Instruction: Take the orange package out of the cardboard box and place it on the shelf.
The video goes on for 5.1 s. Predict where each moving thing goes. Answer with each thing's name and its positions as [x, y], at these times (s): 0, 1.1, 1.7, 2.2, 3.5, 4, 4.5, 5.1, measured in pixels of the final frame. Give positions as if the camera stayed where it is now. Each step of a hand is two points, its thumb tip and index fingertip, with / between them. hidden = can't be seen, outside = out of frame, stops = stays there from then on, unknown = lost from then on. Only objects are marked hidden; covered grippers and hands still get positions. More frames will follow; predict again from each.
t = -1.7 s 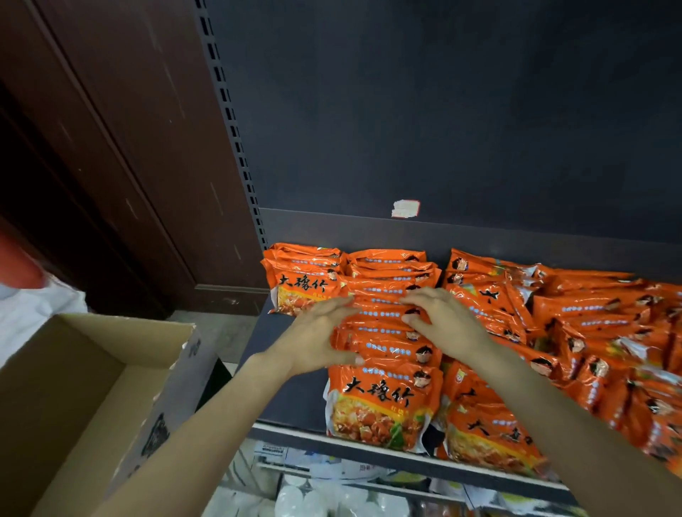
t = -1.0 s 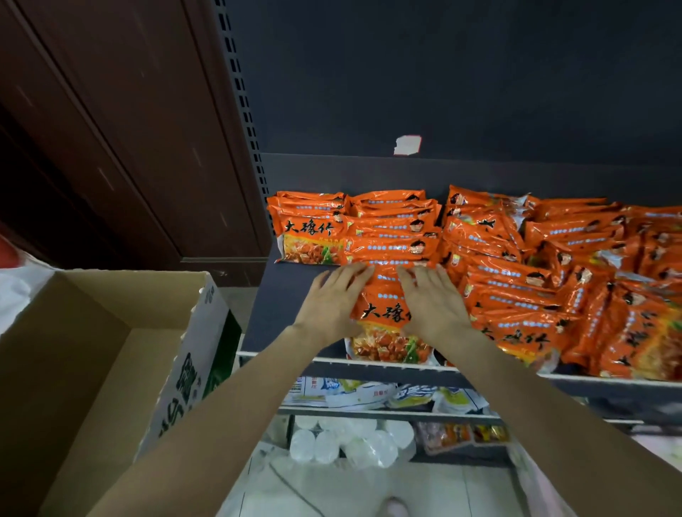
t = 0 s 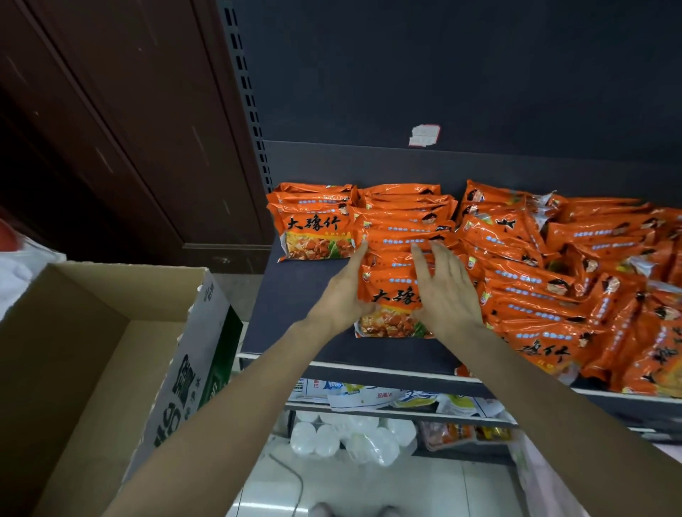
orange noodle packet: [507, 201] [507, 201] [507, 201] [501, 195] [502, 198] [504, 193] [516, 183] [517, 188]
left hand: [381, 307]/[364, 238] [386, 204]/[391, 181] [446, 201]/[454, 179] [472, 202]/[482, 170] [473, 183]/[483, 183] [491, 189]/[487, 169] [512, 163]/[514, 149] [484, 191]/[487, 183]
right hand: [410, 312]/[420, 241] [398, 219]/[416, 186] [503, 209]/[508, 185] [530, 189]/[519, 189] [518, 198]/[513, 192] [511, 193]/[507, 184] [523, 197]/[517, 176] [529, 183]/[540, 183]

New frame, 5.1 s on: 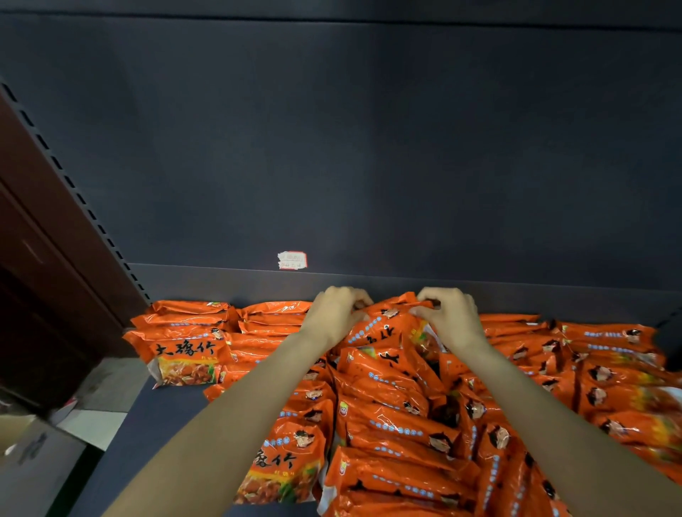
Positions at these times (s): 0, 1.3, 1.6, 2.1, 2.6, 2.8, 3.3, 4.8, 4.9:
row of orange noodle packets: [399, 458] [399, 458] [399, 458] [399, 458] [399, 458] [399, 458] [396, 460] [398, 491] [397, 483]
left hand: [365, 315]/[371, 303] [344, 310]/[350, 308] [362, 327]/[368, 320] [343, 357]/[354, 344] [337, 362]/[357, 353] [348, 367]/[358, 356] [354, 384]/[364, 362] outside/[380, 426] outside/[383, 429]
right hand: [409, 308]/[416, 311] [424, 328]/[403, 309] [399, 341]/[398, 317] [380, 345]/[372, 338] [397, 382]/[394, 363] [399, 379]/[398, 372] [416, 381]/[408, 363] outside/[414, 425] outside/[418, 434]

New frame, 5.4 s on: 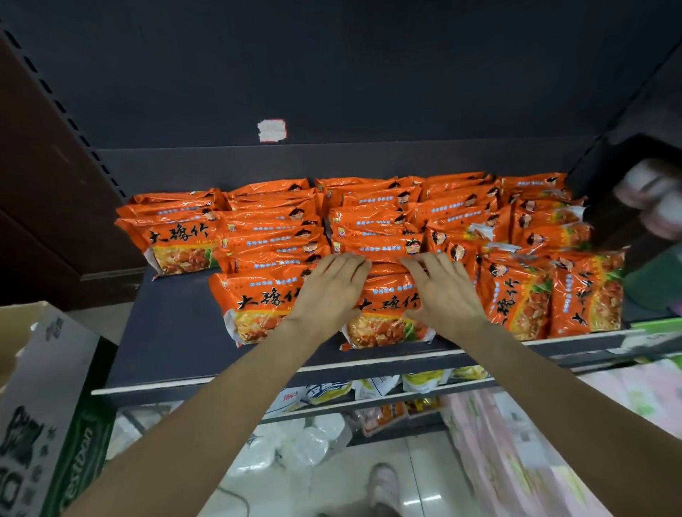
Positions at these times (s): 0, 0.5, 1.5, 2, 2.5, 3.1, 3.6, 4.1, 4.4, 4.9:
left hand: [350, 327]/[356, 270] [367, 297]/[359, 229] [366, 196]/[367, 178] [361, 194]/[356, 185] [427, 176]/[427, 169] [422, 188]/[434, 177] [426, 175]/[428, 169] [437, 192]/[435, 187] [428, 187]/[430, 186] [415, 188]/[418, 182]
right hand: [403, 313]/[404, 253] [396, 304]/[403, 237] [392, 193]/[391, 172] [387, 193]/[378, 178] [478, 186]/[462, 178] [490, 186]/[480, 170] [488, 184]/[483, 180] [481, 192]/[479, 185] [479, 188]/[478, 176] [494, 188]/[489, 182]

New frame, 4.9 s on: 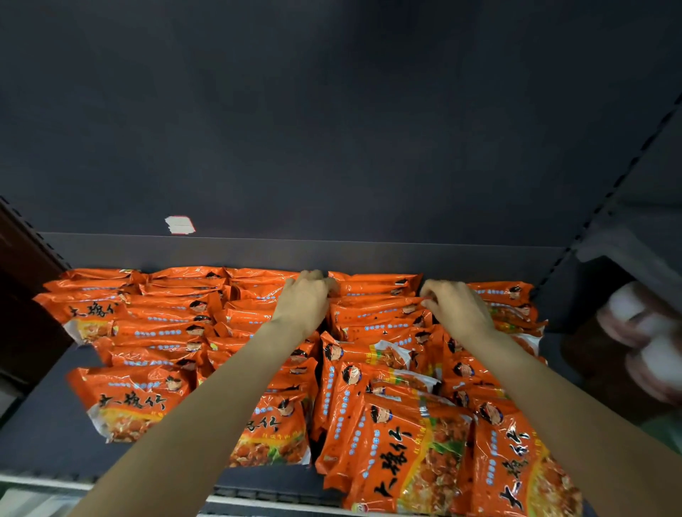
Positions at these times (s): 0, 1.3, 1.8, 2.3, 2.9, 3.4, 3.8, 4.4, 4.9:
bunch of orange noodle packets: [396, 439] [396, 439] [396, 439] [396, 439] [396, 439] [395, 431] [401, 430] [406, 425] [382, 421]
left hand: [325, 291]/[336, 283] [336, 331]/[348, 312] [335, 338]/[353, 306] [328, 362]/[331, 342] [337, 368]/[355, 350] [335, 385]/[346, 335] [382, 398]/[379, 330] [381, 429]/[376, 343] [369, 415]/[385, 340]
right hand: [421, 300]/[420, 290] [410, 331]/[407, 316] [403, 338]/[394, 307] [380, 355]/[377, 332] [378, 452]/[391, 369] [390, 434]/[381, 345] [391, 434]/[395, 332] [400, 440]/[409, 352] [379, 435]/[415, 348]

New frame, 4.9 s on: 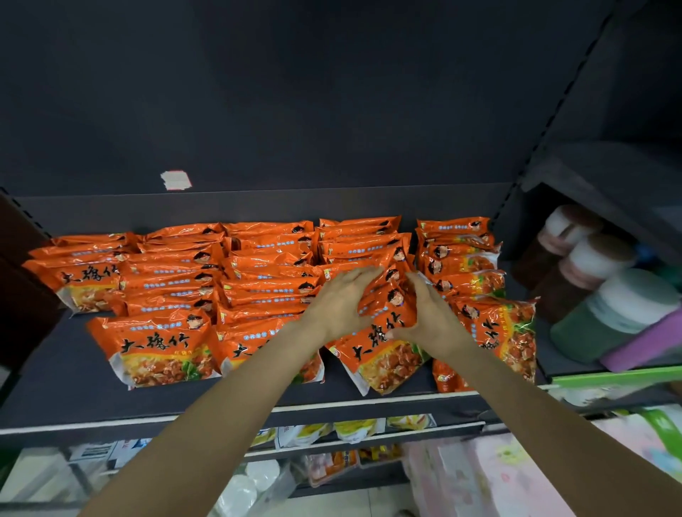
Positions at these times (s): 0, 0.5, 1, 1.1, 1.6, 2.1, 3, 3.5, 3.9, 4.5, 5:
left hand: [375, 321]/[381, 261] [365, 347]/[370, 276] [368, 347]/[387, 287] [359, 350]/[376, 285] [329, 319]/[353, 285] [355, 318]/[362, 279] [354, 272]/[359, 247] [345, 259]/[345, 242] [345, 246]/[343, 219] [363, 323]/[361, 269] [419, 298]/[423, 270]
right hand: [384, 336]/[406, 266] [396, 342]/[397, 281] [400, 341]/[403, 258] [399, 337]/[405, 257] [399, 340]/[401, 281] [397, 337]/[400, 272] [388, 279]/[403, 243] [389, 255]/[391, 229] [361, 246]/[371, 215] [378, 313]/[373, 257] [460, 318]/[462, 277]

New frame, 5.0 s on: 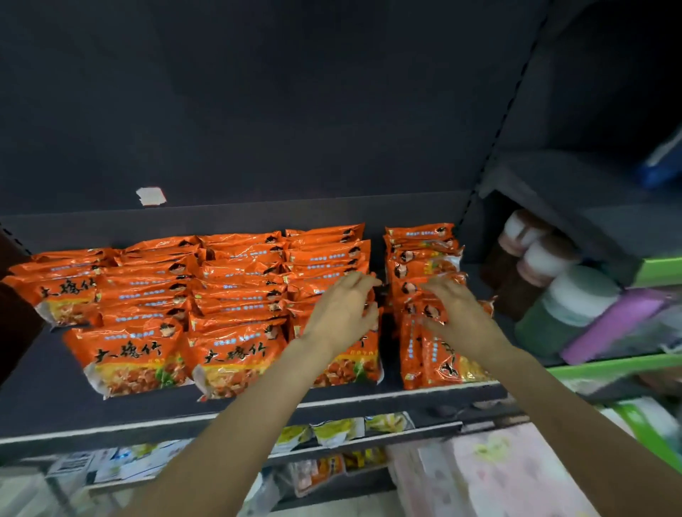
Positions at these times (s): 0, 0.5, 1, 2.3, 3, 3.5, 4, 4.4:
few orange noodle packets: [445, 346] [456, 341] [458, 336] [465, 340] stops
orange noodle packet: [426, 286] [426, 286] [426, 286] [427, 271] [426, 279] [439, 283] stops
left hand: [376, 298]/[380, 273] [441, 336]/[405, 292] [435, 329]/[423, 286] [418, 288]/[385, 251] [416, 279]/[412, 247] [417, 259]/[420, 247] [412, 254]/[402, 239] [406, 233]/[412, 231]
right hand: [417, 316]/[419, 278] [465, 345]/[460, 290] [465, 343]/[471, 284] [438, 285]/[439, 246] [454, 277]/[457, 267] [452, 269]/[458, 226] [447, 270]/[448, 237] [438, 261]/[441, 233]

